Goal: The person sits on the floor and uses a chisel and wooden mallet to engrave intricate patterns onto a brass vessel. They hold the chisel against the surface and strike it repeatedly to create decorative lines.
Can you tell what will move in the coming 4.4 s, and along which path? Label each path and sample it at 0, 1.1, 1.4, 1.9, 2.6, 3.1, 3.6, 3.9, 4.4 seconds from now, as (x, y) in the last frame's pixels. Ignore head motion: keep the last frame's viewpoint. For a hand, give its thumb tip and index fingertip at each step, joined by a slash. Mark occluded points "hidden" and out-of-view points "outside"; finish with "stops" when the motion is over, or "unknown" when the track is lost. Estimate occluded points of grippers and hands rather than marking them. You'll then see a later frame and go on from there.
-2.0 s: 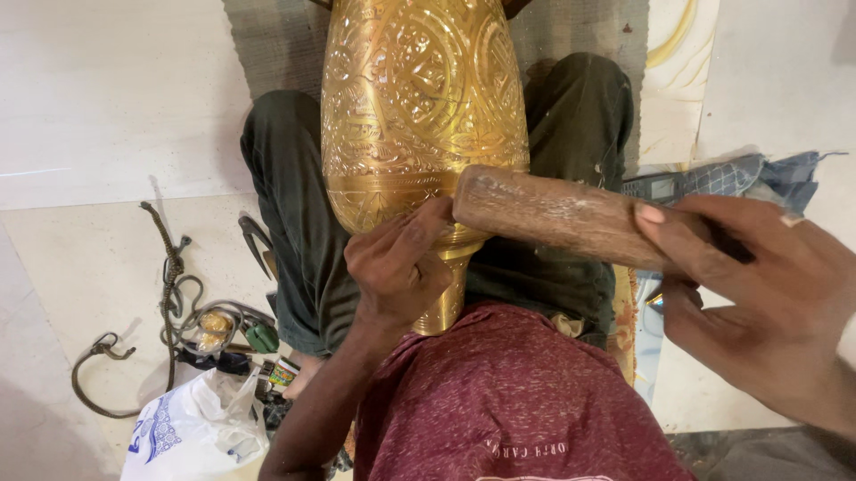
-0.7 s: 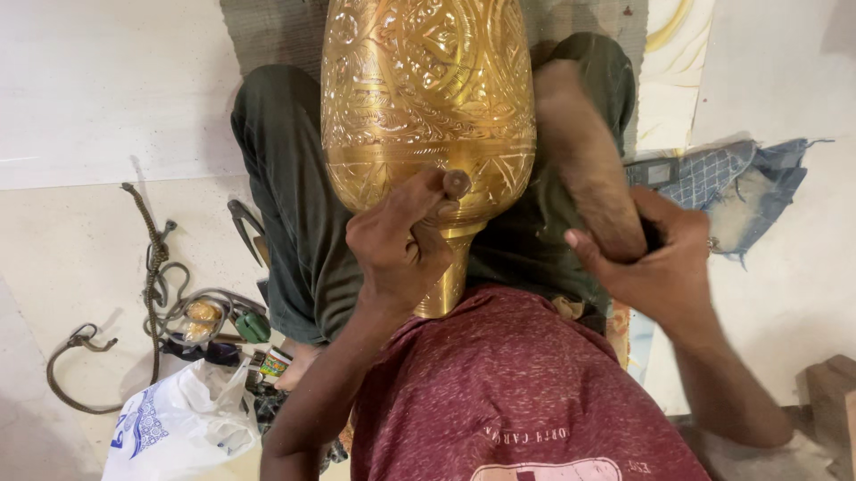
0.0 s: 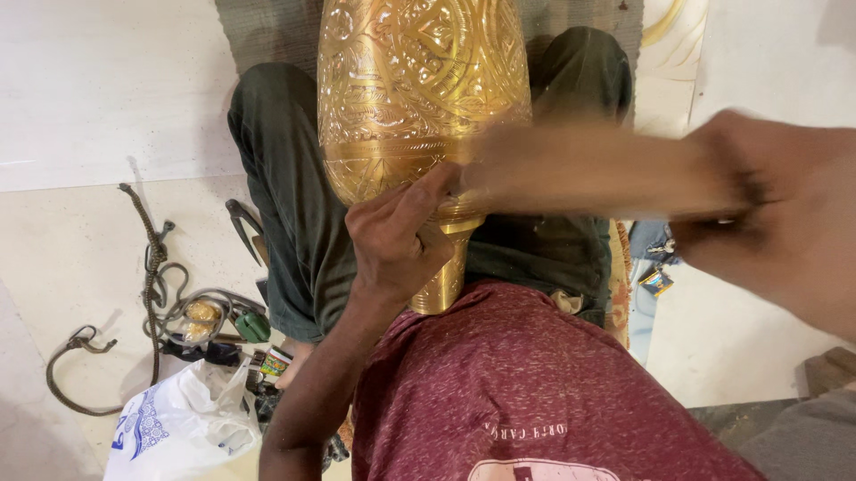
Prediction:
metal chisel: hidden (462, 185) (464, 186) (467, 188) (469, 191) (465, 200) (356, 152) (492, 143) (517, 210)
wooden mallet stick: (609, 174) (647, 163) (792, 163) (746, 186) (624, 192) (639, 241) (593, 221) (623, 205) (616, 239)
left hand: (422, 205)/(448, 164) (417, 203)/(445, 162) (419, 212)/(442, 166) (418, 204)/(449, 171) (420, 206)/(450, 179) (423, 205)/(451, 180) (389, 175)/(373, 132) (447, 178)/(488, 139) (468, 206)/(527, 195)
right hand: (690, 233)/(682, 181) (684, 220)/(693, 190) (654, 203)/(676, 170) (687, 221)/(689, 194) (671, 226)/(684, 182) (661, 245)/(685, 212) (520, 260)/(535, 251) (539, 253)/(551, 250) (553, 266)/(569, 260)

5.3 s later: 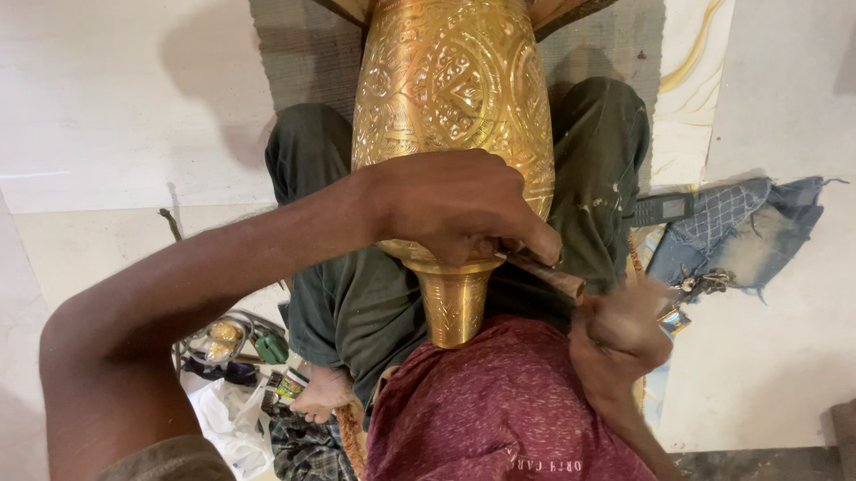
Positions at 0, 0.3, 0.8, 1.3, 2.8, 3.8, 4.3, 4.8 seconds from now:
metal chisel: (539, 270) (542, 269) (539, 267) (539, 262) (544, 255) stops
wooden mallet stick: (629, 314) (698, 346) (606, 291) (676, 323) (695, 316) (602, 276) (618, 291) (618, 278)
left hand: (492, 253)/(540, 255) (500, 251)/(552, 257) (496, 248)/(543, 252) (492, 251)/(536, 248) (495, 244)/(551, 239) (496, 242)/(552, 240) (494, 239)/(550, 241) (490, 241)/(544, 240)
right hand: (580, 304)/(597, 306) (574, 302)/(597, 304) (584, 297)/(590, 298) (583, 300)/(602, 300) (586, 295)/(595, 303) (579, 290)/(590, 289) (582, 301)/(590, 300) (582, 294)/(600, 294)

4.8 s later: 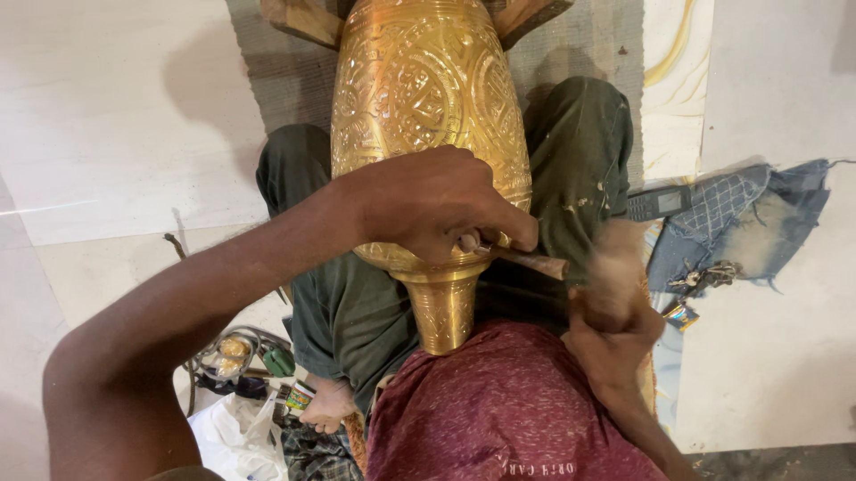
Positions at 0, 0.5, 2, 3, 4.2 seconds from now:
metal chisel: (522, 258) (521, 259) (520, 249) (522, 241) (522, 237)
wooden mallet stick: (613, 277) (653, 311) (719, 325) (647, 285) (636, 273)
left hand: (471, 248)/(521, 245) (468, 248)/(521, 245) (468, 246)/(521, 238) (470, 241)/(521, 230) (466, 234)/(520, 226)
right hand: (578, 295)/(595, 294) (575, 285)/(594, 287) (584, 286)/(598, 288) (583, 292)/(611, 283) (582, 284)/(609, 279)

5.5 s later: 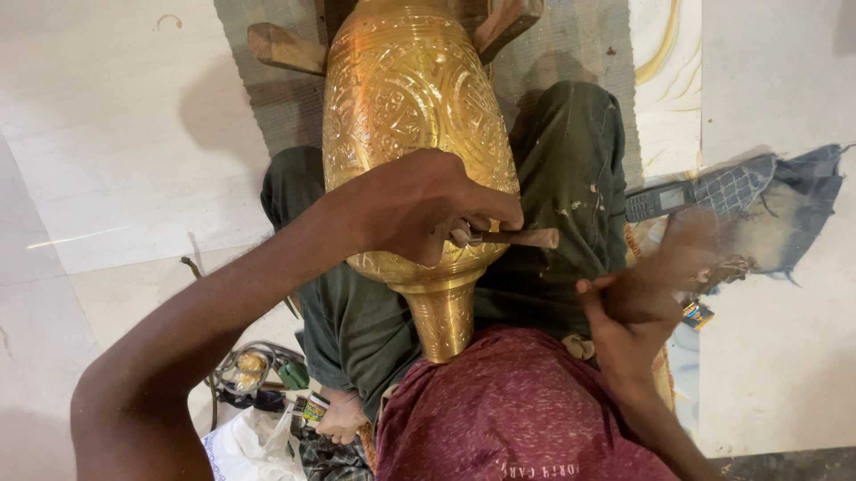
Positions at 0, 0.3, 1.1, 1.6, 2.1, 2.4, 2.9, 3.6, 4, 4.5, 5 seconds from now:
wooden mallet stick: (662, 270) (640, 253) (634, 279) (613, 260) (663, 261) (716, 277) (708, 285) (690, 277) (720, 285) (722, 292) (663, 266)
right hand: (585, 285)/(605, 283) (571, 283)/(582, 285) (567, 285)/(587, 282) (563, 289)/(582, 281) (567, 286)/(583, 282) (563, 284)/(578, 277) (572, 284)/(590, 281) (570, 276)/(585, 276) (570, 287)/(581, 287) (559, 280)/(580, 272) (564, 292)/(580, 290)

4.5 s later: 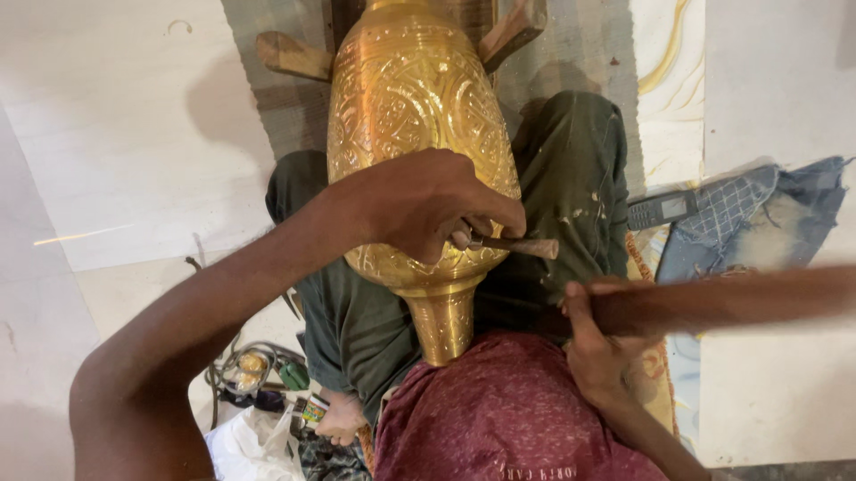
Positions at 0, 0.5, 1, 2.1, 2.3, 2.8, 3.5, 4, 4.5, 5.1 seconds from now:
metal chisel: (512, 244) (515, 243) (513, 244) (515, 242) (513, 241) (514, 240) (514, 232) (515, 231) (515, 227) (517, 222)
wooden mallet stick: (722, 302) (664, 274) (603, 264) (606, 266) (728, 301) (728, 302) (646, 271) (683, 264) (709, 255) (659, 234)
left hand: (452, 241)/(511, 230) (457, 235)/(517, 230) (456, 238)/(512, 231) (461, 235)/(514, 227) (455, 237)/(512, 228) (459, 230)/(518, 225) (459, 228)/(516, 218) (460, 231)/(518, 217) (459, 230)/(519, 212) (456, 225)/(521, 206)
right hand: (560, 286)/(580, 278) (565, 298)/(580, 297) (567, 286)/(585, 277) (563, 294)/(576, 293) (566, 290)/(585, 286) (573, 292)/(585, 298) (569, 284)/(589, 278) (574, 279)/(585, 280) (571, 278)/(587, 268) (581, 271)/(590, 268)

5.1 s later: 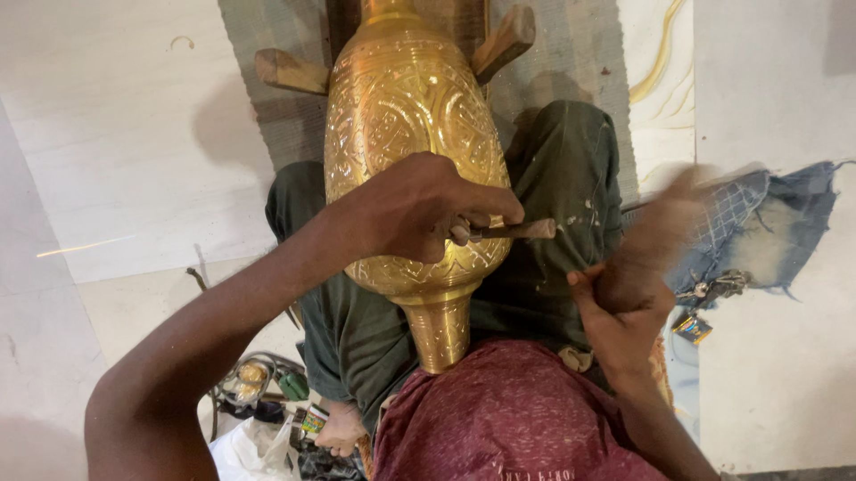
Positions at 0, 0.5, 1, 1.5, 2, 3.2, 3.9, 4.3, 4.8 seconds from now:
metal chisel: (511, 231) (511, 231) (513, 224) (397, 224) (454, 233) (483, 258) (498, 251) stops
wooden mallet stick: (653, 240) (618, 240) (620, 225) (595, 237) (625, 230) (680, 225) (725, 215) (769, 215) (648, 229)
left hand: (451, 235)/(514, 215) (449, 233)/(517, 211) (444, 231)/(518, 205) (419, 249)/(412, 224) (427, 259)/(438, 229) (454, 261)/(460, 245) (456, 258)/(473, 238) (460, 261)/(472, 235) (459, 261)/(479, 236)
right hand: (577, 278)/(585, 275) (579, 277)/(589, 271) (582, 284)/(593, 271) (539, 313)/(552, 301) (560, 294)/(572, 281) (684, 242)/(687, 224) (747, 258)/(746, 234) (723, 243)/(737, 232) (665, 252)/(676, 240)

